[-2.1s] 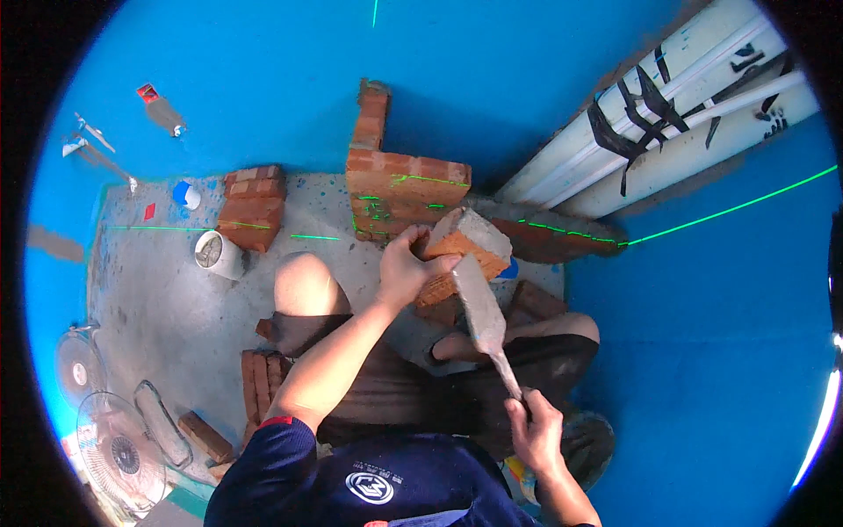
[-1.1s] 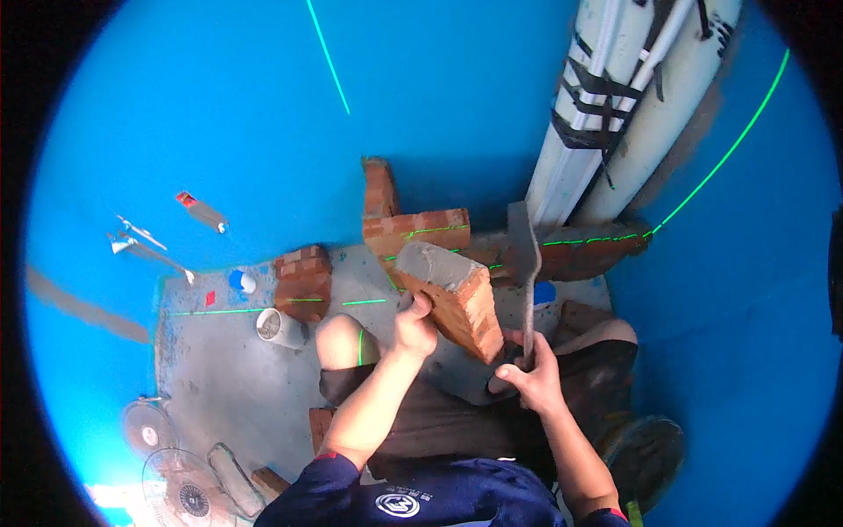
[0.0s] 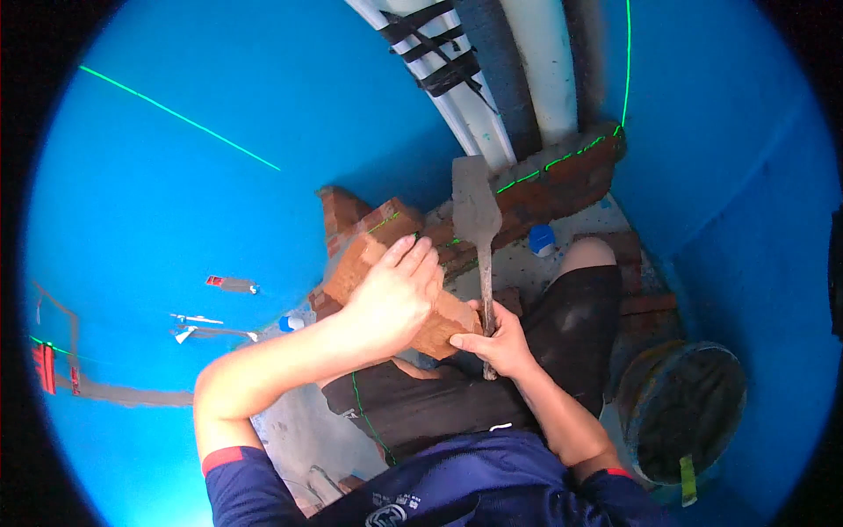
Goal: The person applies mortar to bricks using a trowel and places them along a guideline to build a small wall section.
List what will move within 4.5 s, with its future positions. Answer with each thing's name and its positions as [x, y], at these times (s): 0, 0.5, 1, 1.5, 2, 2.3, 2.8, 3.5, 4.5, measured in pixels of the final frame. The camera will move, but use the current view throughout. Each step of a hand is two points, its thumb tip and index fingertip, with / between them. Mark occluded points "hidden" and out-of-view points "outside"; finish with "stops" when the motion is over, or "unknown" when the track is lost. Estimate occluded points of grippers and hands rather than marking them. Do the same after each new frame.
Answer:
steel brick trowel: [483, 250] [552, 240] [559, 250] [558, 248] [555, 256] [550, 258] [545, 241] [551, 208] [497, 197]
orange-red clay brick: [402, 300] [467, 264] [482, 176] [467, 184] stops
left hand: [422, 297]/[437, 266] [431, 277]/[434, 248] [482, 190]/[471, 162] [464, 197]/[454, 171] [460, 197]/[448, 177] [460, 201]/[452, 178] [443, 207]/[444, 177] [434, 216]/[435, 183] [433, 214]/[434, 183]
right hand: [455, 340]/[464, 311] [507, 308]/[525, 279] [526, 299]/[531, 290] [523, 298]/[531, 292] [524, 298]/[531, 297] [525, 303]/[528, 302] [541, 291]/[537, 267] [573, 238]/[559, 240] [532, 252]/[532, 224]

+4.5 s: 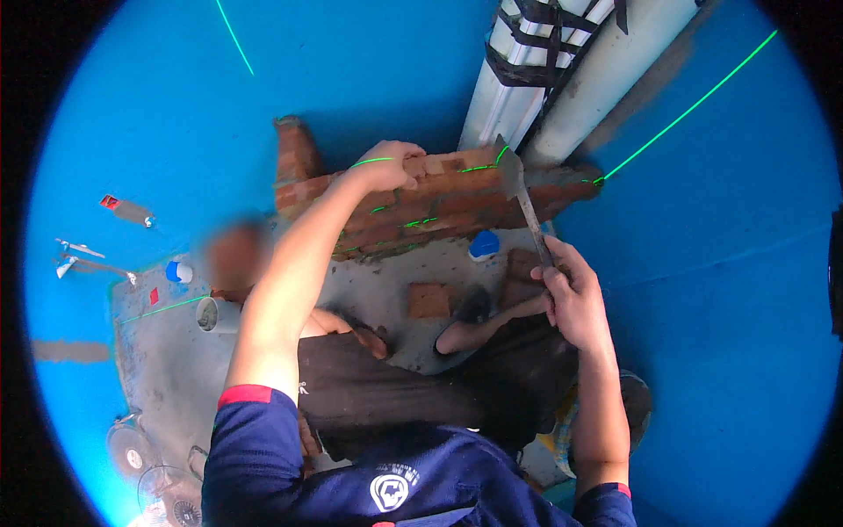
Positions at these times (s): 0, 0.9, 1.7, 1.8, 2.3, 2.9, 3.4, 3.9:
steel brick trowel: [527, 208] [480, 215] [471, 216] [471, 219] [505, 269] [481, 238] [423, 254] [411, 285]
left hand: [413, 188]/[422, 156] [412, 188]/[419, 154] [410, 190]/[419, 156] [406, 189]/[414, 156] [402, 185]/[412, 152] [393, 182]/[400, 154] stops
right hand: [551, 272]/[548, 244] [507, 290]/[502, 257] [500, 297]/[493, 261] [498, 300]/[496, 268] [482, 313]/[479, 324] [457, 275]/[452, 280] [404, 303]/[399, 307] [406, 335]/[406, 348]

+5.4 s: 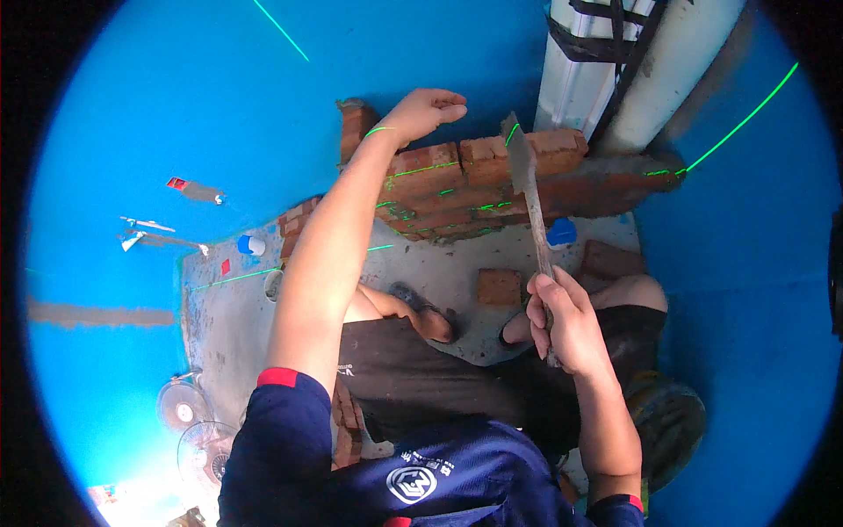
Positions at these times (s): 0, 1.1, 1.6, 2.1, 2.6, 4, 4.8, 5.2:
steel brick trowel: [533, 208] [488, 218] [755, 353] [758, 313] [704, 220] [680, 233] [668, 471] [654, 433]
red clay brick: hidden hidden hidden [351, 388] [361, 396] [377, 389] [334, 328] [261, 287]
left hand: [467, 114]/[461, 102] [406, 173]/[407, 165] [412, 209]/[402, 218] [268, 326]/[263, 314] [381, 386]/[354, 373] [397, 408]/[375, 405] [344, 332]/[334, 321] [227, 279]/[239, 246]
right hand: [544, 276]/[534, 294] [504, 291]/[504, 311] [685, 435]/[659, 426] [724, 404]/[703, 382] [718, 344]/[671, 336] [687, 348]/[652, 363] [671, 490]/[666, 504] [651, 447]/[641, 461]

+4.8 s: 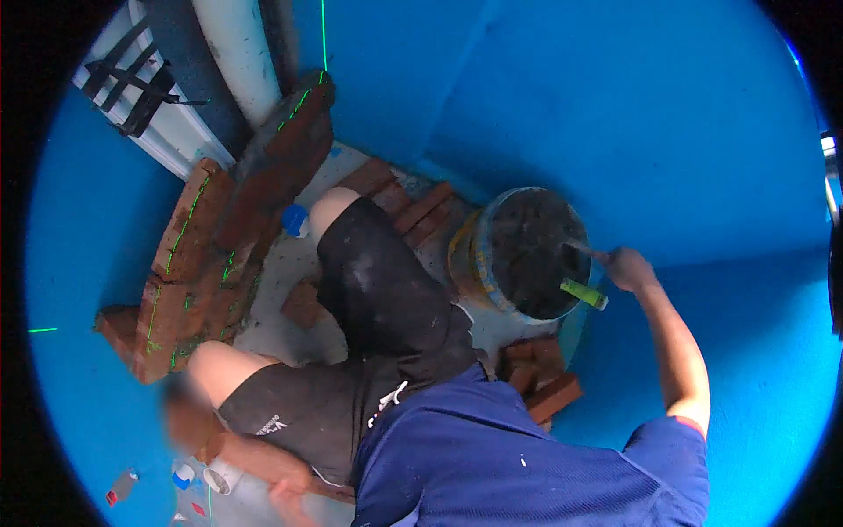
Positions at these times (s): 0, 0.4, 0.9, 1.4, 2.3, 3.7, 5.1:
steel brick trowel: [580, 248] [532, 242] [560, 239] [643, 260] [597, 243] [610, 226] [552, 381]
red clay brick: [263, 461] [179, 495] [204, 190] [526, 213] [537, 239] [514, 180] [417, 189]
left hand: [279, 453]/[269, 455] [179, 514]/[160, 488] [183, 279]/[163, 221] [496, 224]/[513, 188] [506, 246]/[542, 212] [502, 210]/[490, 158] [379, 179]/[402, 153]
right hand: [601, 254]/[615, 264] [544, 252]/[551, 268] [584, 262]/[582, 287] [661, 313]/[642, 340] [622, 305]/[630, 284] [617, 317]/[625, 294] [569, 424]/[575, 428]

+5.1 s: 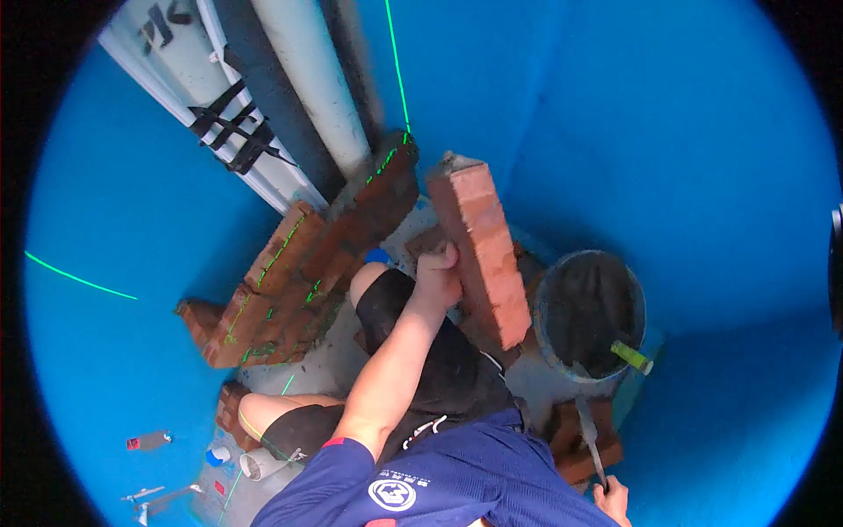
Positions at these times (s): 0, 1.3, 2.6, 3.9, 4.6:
steel brick trowel: [591, 441] [442, 223] [480, 263] [452, 204] [418, 166]
red clay brick: [479, 253] [355, 312] [355, 159] stops
left hand: [445, 243]/[470, 220] [387, 265]/[366, 281] [361, 168]/[345, 141] [349, 177]/[345, 158] [349, 186]/[341, 160]
right hand: [598, 486]/[603, 491] [441, 298]/[421, 295] [475, 325]/[473, 325] [459, 247]/[456, 245] [451, 203]/[446, 182]

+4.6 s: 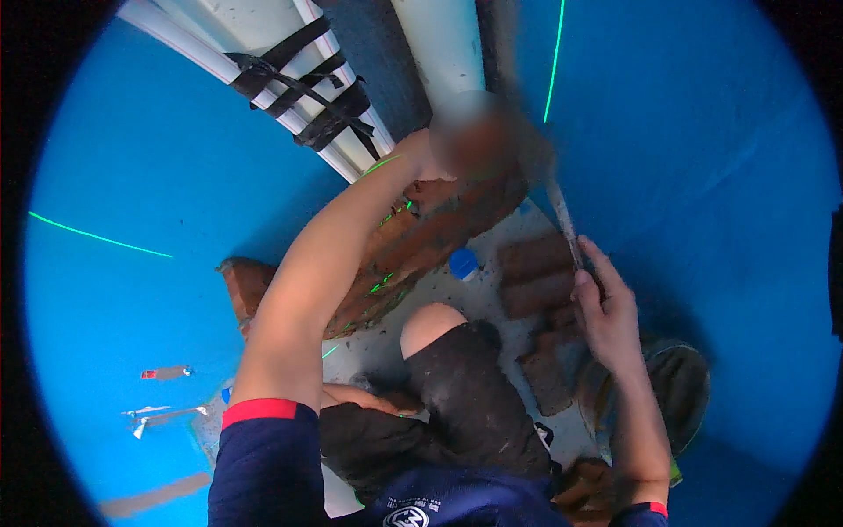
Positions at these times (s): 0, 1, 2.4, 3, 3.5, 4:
steel brick trowel: [558, 204] [515, 167] [511, 183] [522, 227] [491, 262] [458, 272]
red clay brick: [464, 148] [454, 155] stops
right hand: [585, 274]/[586, 239] [564, 242]/[555, 213] [555, 250]/[548, 226] [527, 266]/[533, 264] [501, 303]/[498, 300] [480, 320]/[471, 330]

